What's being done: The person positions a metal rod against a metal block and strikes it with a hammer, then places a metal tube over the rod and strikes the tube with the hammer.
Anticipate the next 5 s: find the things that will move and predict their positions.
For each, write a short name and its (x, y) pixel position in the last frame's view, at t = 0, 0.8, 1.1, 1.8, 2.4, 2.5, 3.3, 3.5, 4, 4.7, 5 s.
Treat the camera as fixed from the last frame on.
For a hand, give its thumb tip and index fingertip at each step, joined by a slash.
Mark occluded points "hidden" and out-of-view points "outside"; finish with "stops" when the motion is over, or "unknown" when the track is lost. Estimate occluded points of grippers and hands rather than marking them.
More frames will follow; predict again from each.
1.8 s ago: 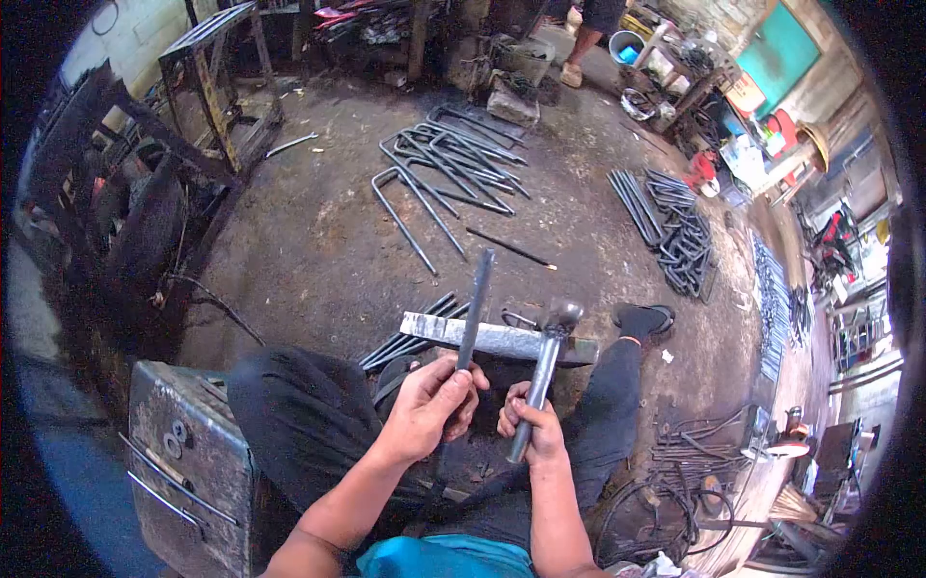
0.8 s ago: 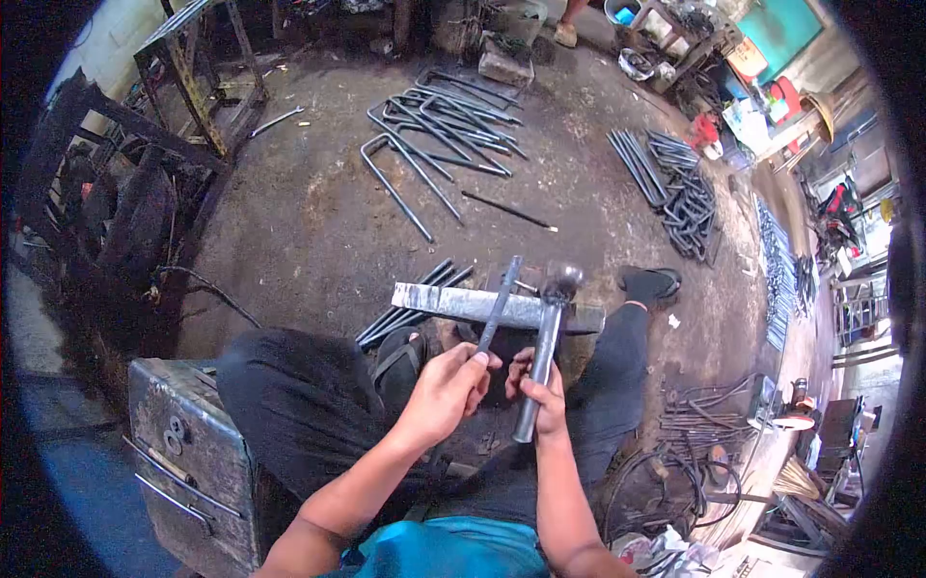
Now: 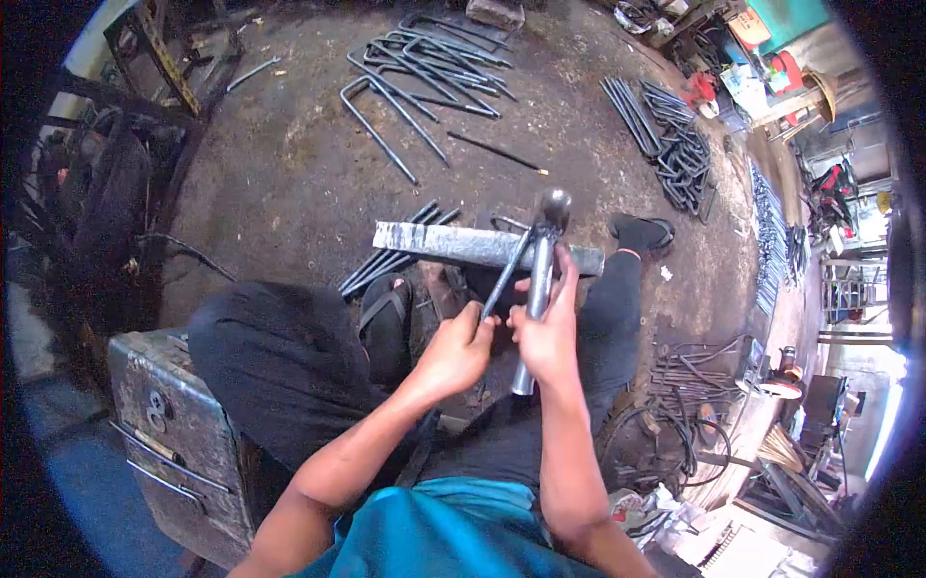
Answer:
straight steel rod: (495, 295) (496, 295) (498, 293) (505, 296) (502, 295) (503, 295) (479, 293) (470, 292) (476, 295) (481, 289) (481, 288)
ball-peen hammer with metal handle: (543, 270) (599, 291) (604, 292) (621, 271) (630, 273) (629, 271) (596, 261) (606, 235) (570, 257) (607, 240) (569, 239)
left hand: (488, 317)/(485, 321) (490, 321)/(481, 328) (488, 321)/(476, 329) (490, 323)/(484, 332) (489, 318)/(481, 329) (487, 319)/(479, 330) (465, 320)/(451, 334) (453, 317)/(440, 329) (461, 323)/(450, 333) (468, 313)/(462, 337) (465, 312)/(467, 339)
right hand: (518, 305)/(562, 248) (590, 334)/(622, 285) (602, 337)/(615, 283) (608, 294)/(617, 274) (624, 299)/(630, 271) (623, 298)/(629, 263) (600, 280)/(587, 256) (592, 253)/(586, 229) (597, 275)/(581, 230) (611, 259)/(596, 219) (570, 274)/(573, 259)

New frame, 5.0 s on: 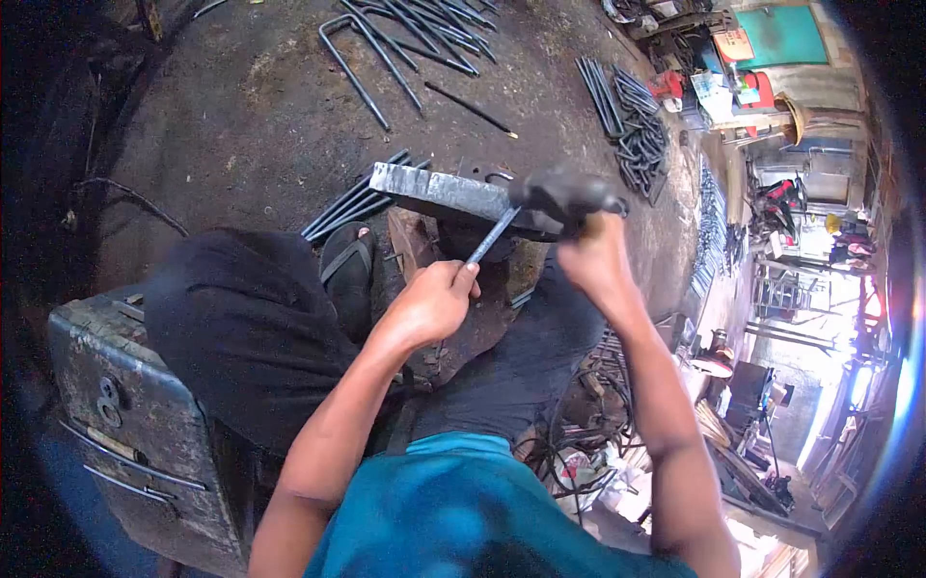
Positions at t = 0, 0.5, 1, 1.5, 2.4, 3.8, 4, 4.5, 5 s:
straight steel rod: (488, 243) (485, 248) (478, 244) (482, 245) (482, 246) (479, 246) (479, 251) (485, 243) (517, 253)
ball-peen hammer with metal handle: (573, 205) (644, 209) (749, 219) (563, 251) (586, 202) (596, 231) (777, 214) (568, 248) (485, 339)
left hand: (472, 267)/(466, 295) (470, 269)/(457, 288) (467, 270)/(448, 289) (468, 271)/(448, 287) (467, 277)/(448, 287) (467, 271)/(448, 288) (466, 270)/(447, 294) (471, 268)/(448, 288) (496, 270)/(481, 318)
right hand: (572, 238)/(574, 224) (614, 231)/(619, 219) (692, 230)/(702, 194) (573, 280)/(585, 254) (578, 243)/(591, 220) (616, 262)/(621, 225) (733, 218)/(755, 177) (580, 288)/(582, 256) (470, 350)/(474, 342)

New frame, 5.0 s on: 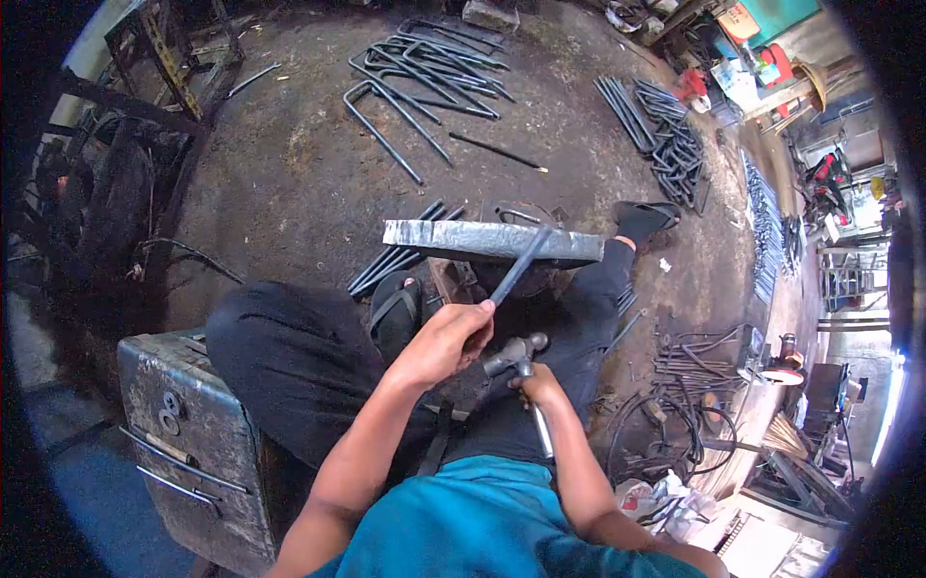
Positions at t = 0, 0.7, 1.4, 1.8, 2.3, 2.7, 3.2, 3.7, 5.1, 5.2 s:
straight steel rod: (508, 282) (512, 284) (501, 282) (496, 279) (495, 280) (494, 285) (490, 288) (492, 286) (500, 289) (500, 287)
ball-peen hammer with metal handle: (525, 371) (500, 362) (505, 359) (563, 353) (686, 280) (639, 243) (591, 255) (556, 264) (779, 306) (725, 298)
left hand: (489, 299)/(480, 344) (497, 301)/(495, 344) (494, 298)/(496, 328) (488, 303)/(480, 316) (483, 307)/(473, 313) (482, 311)/(471, 322) (481, 314)/(470, 324) (484, 314)/(471, 322) (488, 316)/(475, 317) (487, 316)/(477, 314)
right hand: (509, 382)/(515, 374) (499, 373)/(504, 366) (504, 372)/(505, 363) (555, 351)/(554, 350) (705, 330)/(648, 250) (628, 283)/(600, 221) (570, 265)/(576, 257) (520, 281)/(535, 269) (683, 365)/(735, 301) (641, 361)/(678, 312)

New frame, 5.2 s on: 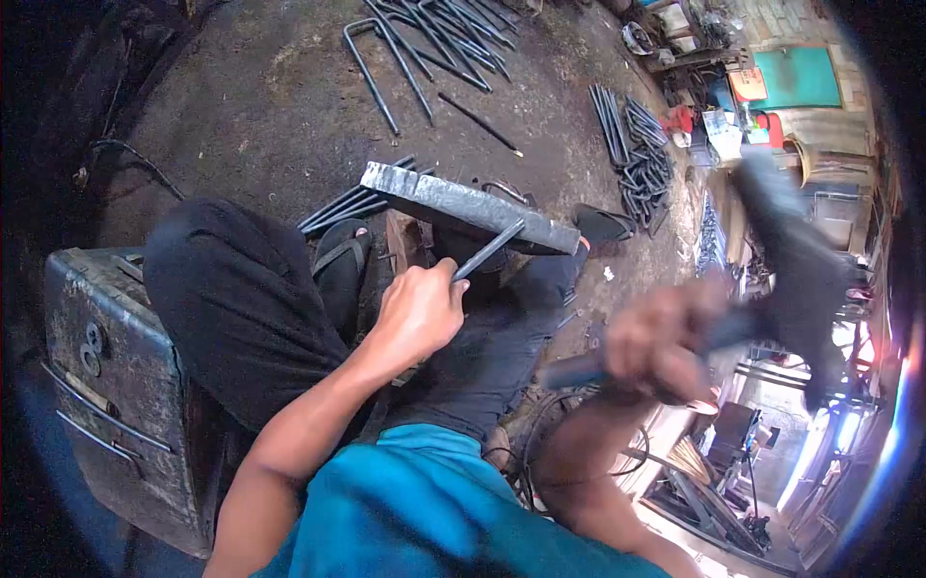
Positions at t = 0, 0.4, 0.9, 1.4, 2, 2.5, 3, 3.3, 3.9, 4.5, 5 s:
straight steel rod: (479, 259) (471, 259) (473, 259) (472, 261) (471, 261) (475, 263) (473, 260) (468, 258) (518, 298) (591, 220) (532, 173)
ball-peen hammer with metal handle: (745, 321) (717, 270) (653, 248) (602, 252) (599, 263) (554, 263) (589, 271) (556, 279) (551, 289) (565, 279) (572, 261)
left hand: (461, 285)/(448, 281) (460, 284)/(443, 284) (452, 285)/(440, 282) (451, 284)/(436, 282) (455, 291)/(437, 282) (455, 295)/(437, 281) (452, 294)/(435, 281) (461, 286)/(433, 276) (511, 319)/(506, 334) (601, 223)/(576, 249) (544, 191)/(528, 208)
right hand: (665, 360)/(701, 323) (671, 303)/(688, 261) (608, 276)/(615, 244) (566, 267)/(576, 244) (559, 293)/(576, 268) (510, 281)/(525, 269) (532, 292)/(549, 280) (518, 287)/(537, 285) (518, 297)/(531, 291) (547, 287)/(543, 290) (564, 280)/(563, 286)

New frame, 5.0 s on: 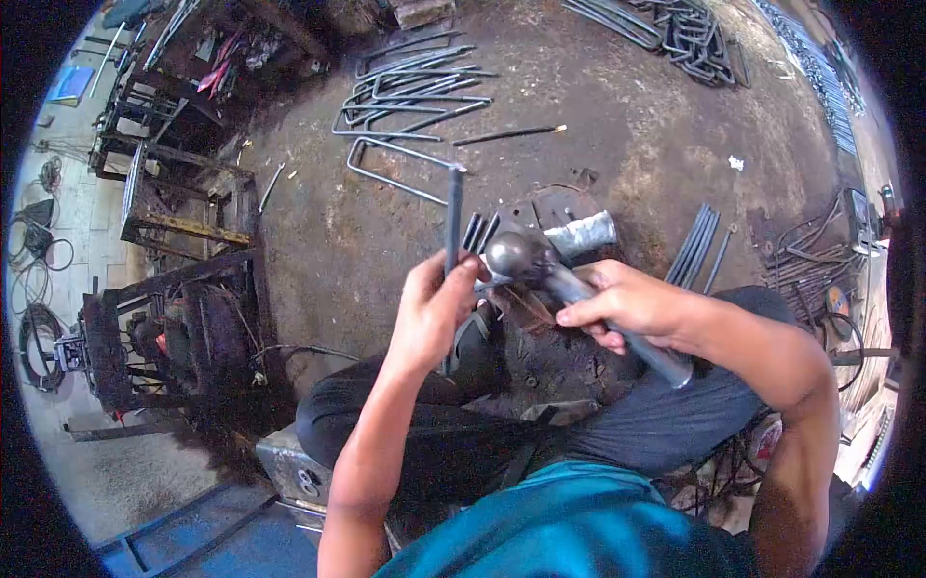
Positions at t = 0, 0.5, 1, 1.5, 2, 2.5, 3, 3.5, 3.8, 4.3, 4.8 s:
straight steel rod: (451, 253) (477, 253) (483, 259) (490, 267) (493, 278) (498, 279) (500, 280) (508, 279) (514, 274) (518, 277) (537, 290)
ball-peen hammer with metal handle: (567, 286) (573, 248) (574, 283) (569, 281) (572, 270) stops
left hand: (471, 260)/(480, 277) (470, 274)/(474, 311) (479, 273)/(490, 320) (489, 285)/(499, 311) (495, 301)/(506, 308) (502, 302)/(510, 307) (504, 305)/(507, 308) (509, 312)/(500, 304) (506, 313)/(498, 289) (504, 321)/(502, 281) (512, 329)/(513, 294)
right hand: (561, 317)/(575, 316) (559, 248)/(573, 275) (560, 313)/(577, 317) (559, 297)/(575, 319) (561, 275)/(571, 299) (562, 280)/(568, 300) stops

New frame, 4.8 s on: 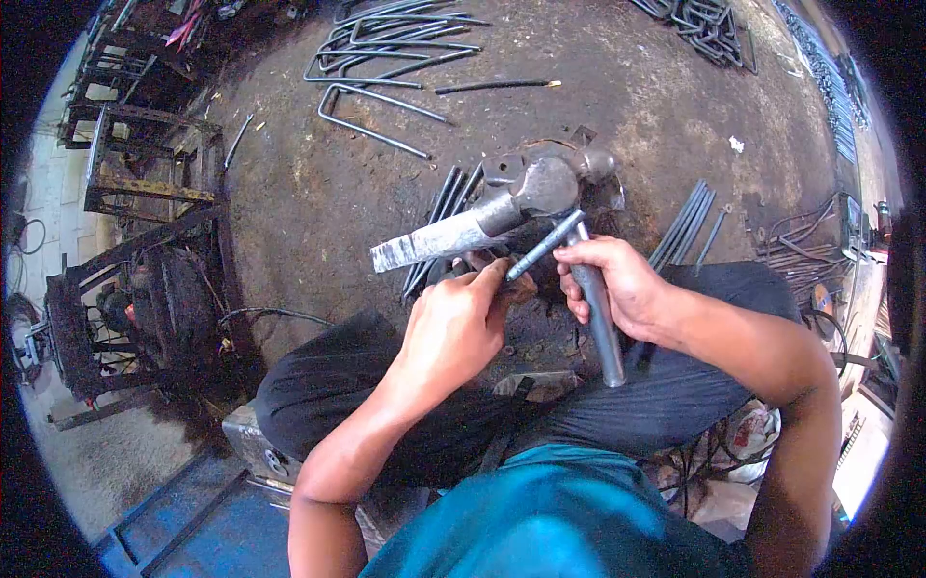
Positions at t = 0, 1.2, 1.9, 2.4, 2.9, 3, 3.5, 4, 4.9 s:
straight steel rod: (531, 259) (497, 256) (492, 254) (483, 249) stops
ball-peen hammer with metal handle: (576, 237) (631, 185) (615, 213) (595, 233) (601, 241) (598, 239) (615, 211) (623, 222) (616, 236)
left hand: (499, 304)/(502, 261) (471, 303)/(462, 286) (476, 287)/(462, 286) (472, 280)/(457, 284) (475, 272)/(456, 279) (476, 272)/(457, 280) (479, 277)/(464, 279) (468, 279)/(454, 281) (470, 283)/(458, 282)
right hand: (560, 252)/(565, 272) (629, 232)/(634, 218) (634, 238)/(606, 165) (620, 260)/(587, 176) (613, 273)/(591, 182) (609, 272)/(589, 180) (630, 236)/(595, 166) (621, 278)/(610, 220) (599, 216)/(591, 209)

